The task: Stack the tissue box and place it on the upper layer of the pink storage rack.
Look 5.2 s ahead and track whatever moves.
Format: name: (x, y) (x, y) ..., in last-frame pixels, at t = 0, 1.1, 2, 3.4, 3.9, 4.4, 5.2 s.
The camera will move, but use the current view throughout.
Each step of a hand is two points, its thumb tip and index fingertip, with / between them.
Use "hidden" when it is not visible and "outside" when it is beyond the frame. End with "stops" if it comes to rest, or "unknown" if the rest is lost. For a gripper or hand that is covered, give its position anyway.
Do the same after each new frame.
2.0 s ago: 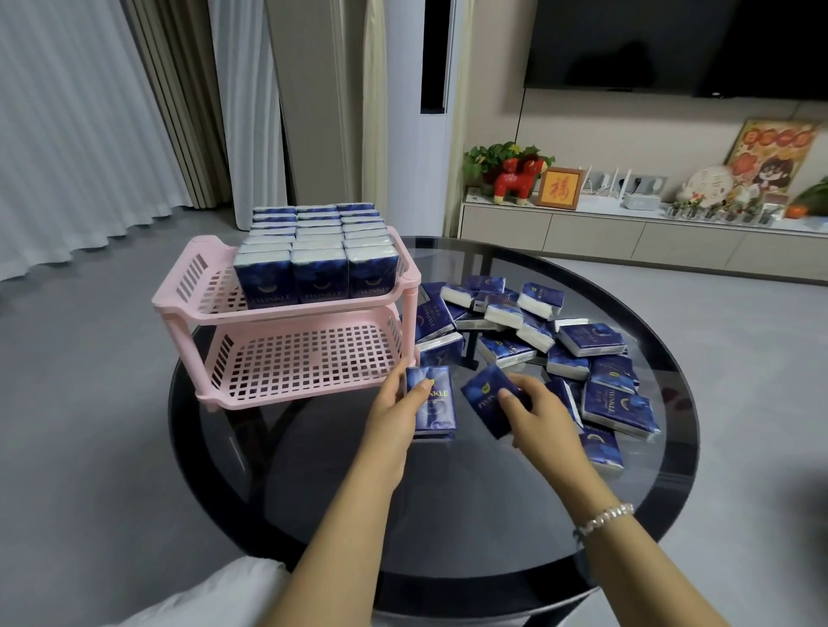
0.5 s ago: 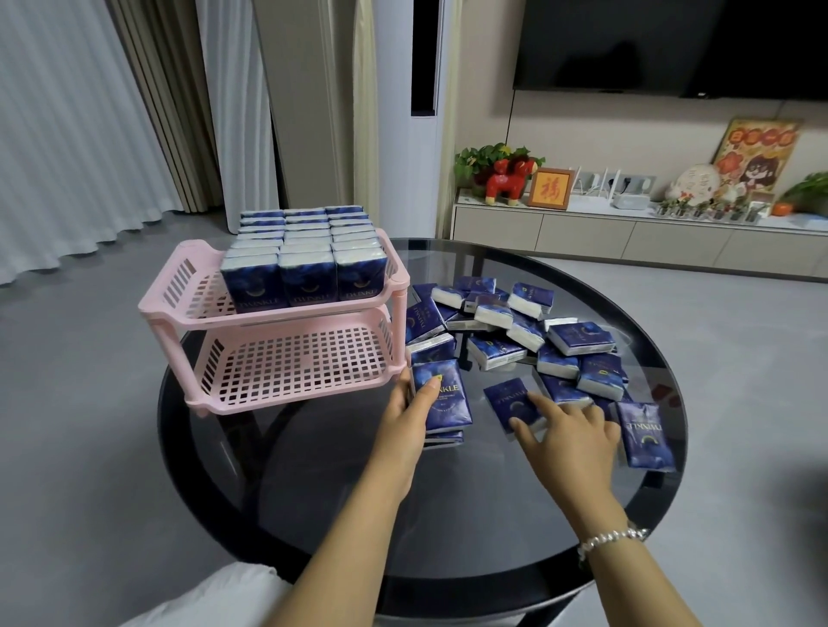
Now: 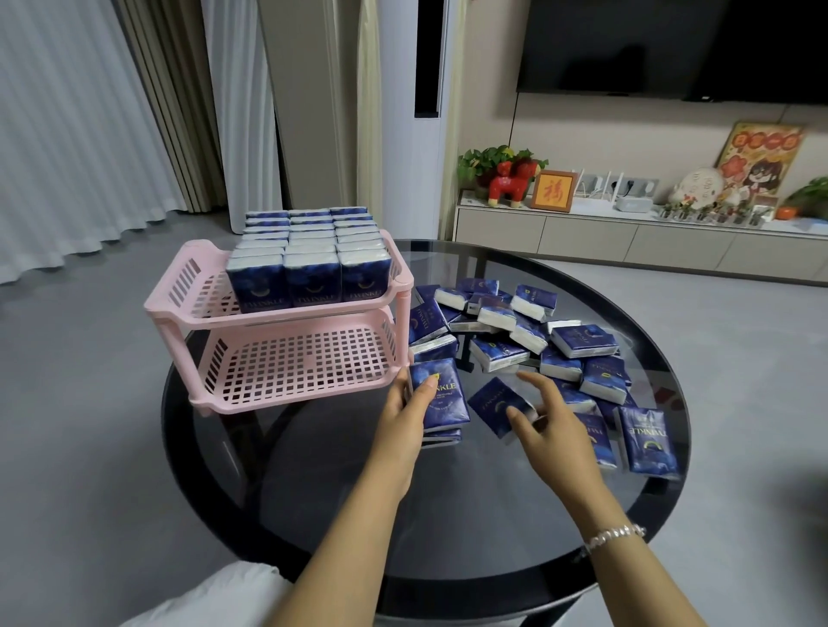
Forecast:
small stack of blue tissue packs: (439, 419) (437, 415) (406, 398) (267, 249) (168, 154) (192, 187) (228, 219)
blue tissue pack: (439, 393) (434, 393) (410, 405) (268, 258) (168, 162) (189, 188) (226, 231)
blue tissue pack: (501, 407) (474, 405) (416, 444) (270, 322) (173, 209) (191, 224) (224, 263)
left hand: (436, 378)/(429, 359) (449, 375)/(434, 347) (421, 453)/(382, 368) (254, 313)/(263, 227) (158, 203)/(159, 156) (177, 220)/(182, 191) (222, 263)/(222, 206)
right hand: (507, 407)/(512, 374) (479, 361)/(470, 384) (425, 440)/(417, 367) (305, 303)/(293, 249) (177, 194)/(191, 157) (194, 205)/(212, 197) (227, 237)/(235, 211)

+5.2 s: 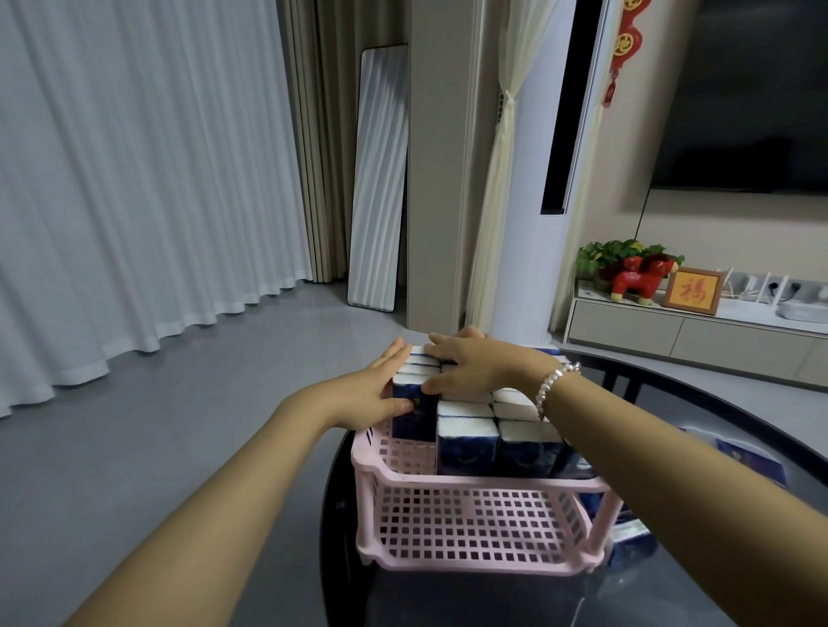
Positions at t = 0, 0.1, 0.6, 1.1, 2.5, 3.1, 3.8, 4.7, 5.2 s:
left hand: (410, 403)/(412, 339) (408, 402)/(412, 338) (423, 375)/(418, 330) (640, 488)/(654, 470) outside outside outside outside/(646, 582) outside/(729, 597)
right hand: (423, 381)/(422, 344) (422, 383)/(420, 345) (443, 367)/(439, 339) (669, 496)/(638, 471) outside outside outside outside outside

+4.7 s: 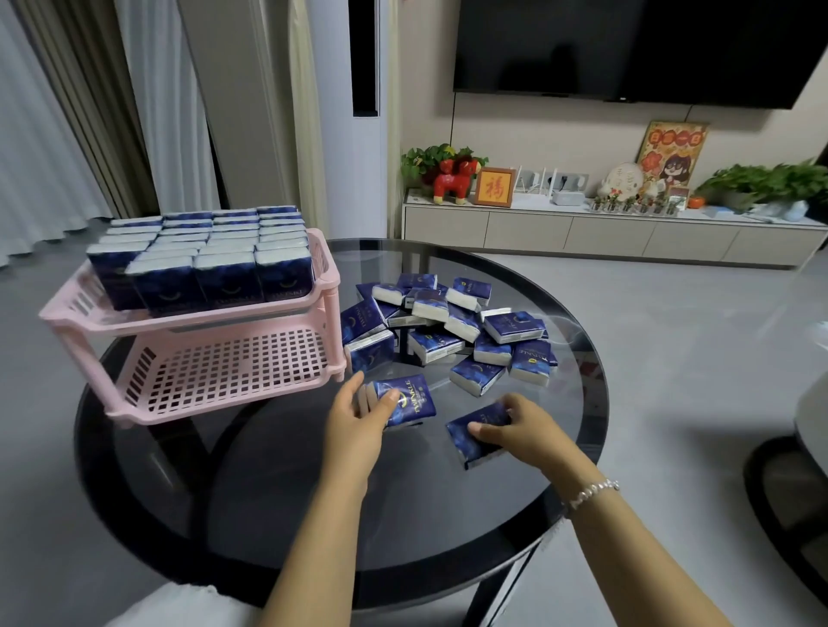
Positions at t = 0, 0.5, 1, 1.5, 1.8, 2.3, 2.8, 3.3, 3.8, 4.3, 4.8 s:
blue tissue pack: (396, 412) (414, 420) (391, 398) (405, 393) (408, 393) (388, 383) (218, 265) (68, 196) (102, 231) (116, 232) (116, 246)
blue tissue pack: (402, 399) (413, 396) (396, 418) (407, 409) (411, 409) (391, 398) (203, 273) (39, 195) (85, 236) (101, 239) (108, 255)
blue tissue pack: (479, 433) (436, 406) (418, 448) (410, 446) (413, 446) (395, 436) (228, 336) (65, 257) (103, 282) (109, 281) (110, 286)
left hand: (394, 389)/(364, 367) (407, 374)/(399, 351) (426, 459)/(403, 379) (397, 442)/(391, 380) (401, 433)/(384, 379) (388, 424)/(371, 370) (212, 326)/(192, 250) (32, 215)/(31, 177) (89, 270)/(70, 218) (102, 272)/(100, 215) (123, 309)/(120, 247)
right hand: (466, 422)/(488, 419) (437, 401)/(439, 405) (425, 455)/(400, 379) (417, 453)/(412, 376) (421, 439)/(417, 368) (406, 425)/(398, 356) (244, 317)/(248, 240) (82, 229)/(98, 181) (106, 261)/(113, 216) (120, 260)/(123, 213) (121, 275)/(127, 252)

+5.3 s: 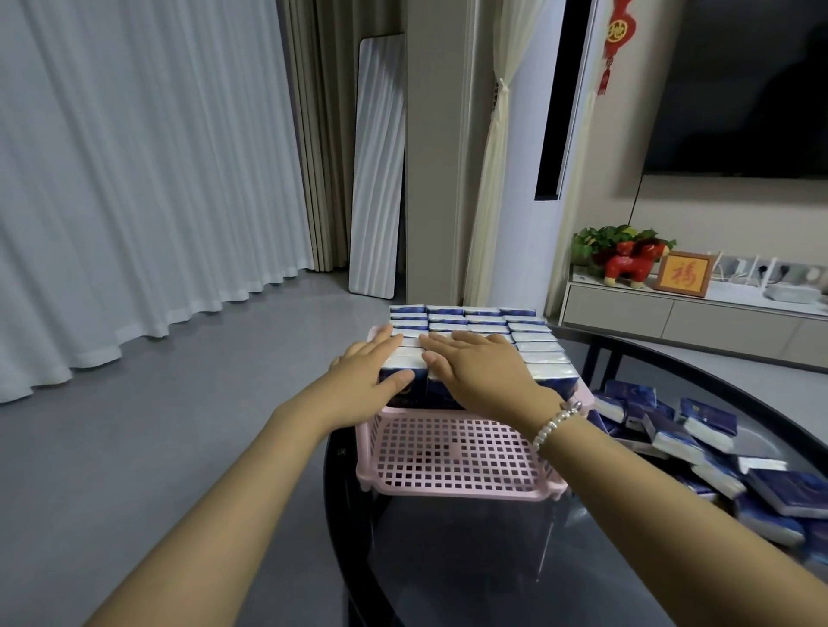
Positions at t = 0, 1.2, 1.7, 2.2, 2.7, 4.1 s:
blue tissue pack: (593, 473) (593, 473) (593, 473) (608, 495) (618, 538) (644, 553)
blue tissue pack: (689, 445) (689, 445) (689, 445) (679, 435) (677, 447) (662, 535)
left hand: (409, 367)/(402, 327) (543, 411)/(537, 386) (658, 489)/(639, 456) (626, 493)/(605, 472) (627, 556)/(618, 513) (659, 527)/(642, 499)
right hand: (426, 350)/(417, 330) (586, 424)/(572, 396) (697, 488)/(706, 458) (654, 440)/(668, 443) (677, 465)/(679, 424) (705, 498)/(699, 485)

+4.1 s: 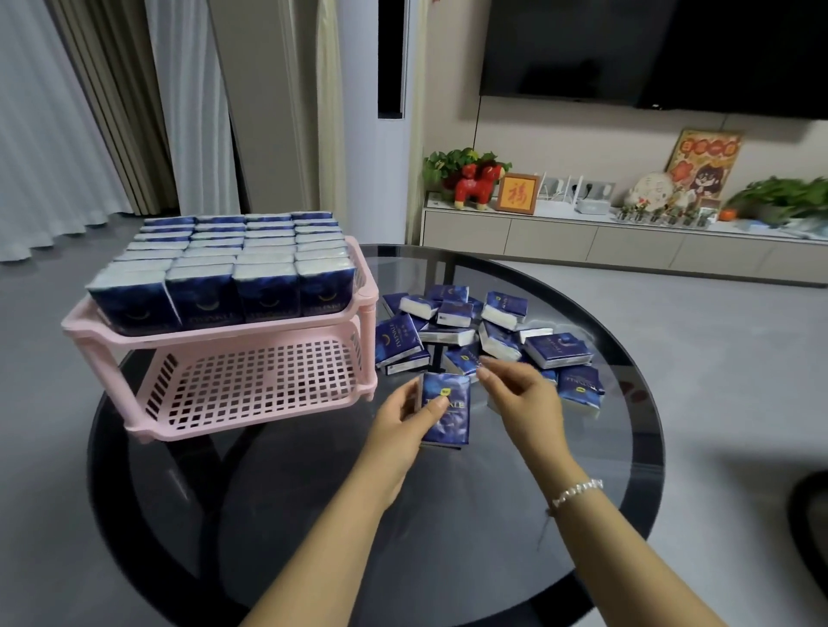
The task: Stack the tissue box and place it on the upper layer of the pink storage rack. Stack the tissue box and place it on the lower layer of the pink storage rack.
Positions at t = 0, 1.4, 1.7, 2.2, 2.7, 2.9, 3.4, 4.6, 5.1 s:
blue tissue pack: (441, 428) (404, 426) (403, 454) (413, 437) (412, 413) (407, 413) (327, 392) (330, 328) (329, 326)
blue tissue pack: (445, 407) (405, 408) (400, 438) (416, 427) (414, 433) (411, 432) (332, 409) (331, 335) (330, 334)
blue tissue pack: (463, 361) (462, 380) (435, 421) (429, 402) (410, 476) (412, 475) (342, 448) (333, 343) (332, 343)
left hand: (445, 402)/(437, 382) (404, 381)/(399, 364) (403, 371)/(421, 383) (422, 385)/(413, 367) (407, 480)/(386, 402) (410, 476)/(382, 402) (350, 459)/(322, 392) (337, 346)/(324, 328) (336, 344)/(322, 333)
right hand: (480, 368)/(477, 358) (467, 410)/(469, 355) (457, 443)/(425, 389) (450, 412)/(437, 395) (428, 480)/(433, 394) (425, 474)/(425, 397) (361, 440)/(359, 377) (360, 383)/(363, 364) (360, 382)/(364, 362)

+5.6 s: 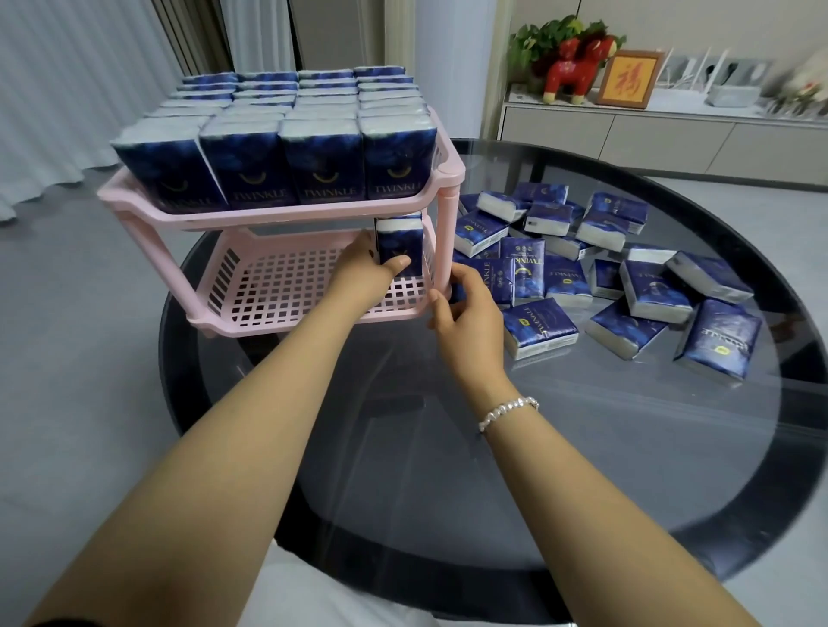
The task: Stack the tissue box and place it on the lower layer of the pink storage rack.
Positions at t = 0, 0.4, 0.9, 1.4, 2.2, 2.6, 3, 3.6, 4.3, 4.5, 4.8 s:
blue tissue pack: (538, 328) (538, 328) (528, 322) (448, 324) (454, 341) (451, 335) (450, 335) (451, 339) (483, 360) (487, 362) (500, 364)
blue tissue pack: (488, 279) (488, 279) (488, 279) (492, 292) (471, 301) (469, 313) (463, 315) (462, 321) (479, 341) (487, 348) (510, 350)
blue tissue pack: (523, 269) (523, 269) (523, 269) (523, 269) (523, 269) (521, 267) (524, 263) (523, 275) (508, 323) (505, 328) (517, 323)
left hand: (406, 254)/(389, 241) (405, 280)/(397, 257) (527, 329)/(531, 336) (445, 309)/(421, 294) (436, 290)/(452, 289) (457, 293)/(457, 289) (453, 295)/(454, 289) (454, 299)/(456, 297) (482, 295)/(490, 289) (499, 290)/(511, 289) (519, 294)/(508, 286)
right hand: (433, 291)/(438, 267) (467, 282)/(469, 258) (544, 331)/(564, 309) (511, 294)/(524, 274) (490, 302)/(490, 301) (520, 282)/(525, 278) (516, 262)/(540, 261) (539, 264)/(543, 250) (520, 275)/(512, 264) (513, 280)/(506, 263) (559, 259)/(537, 254)

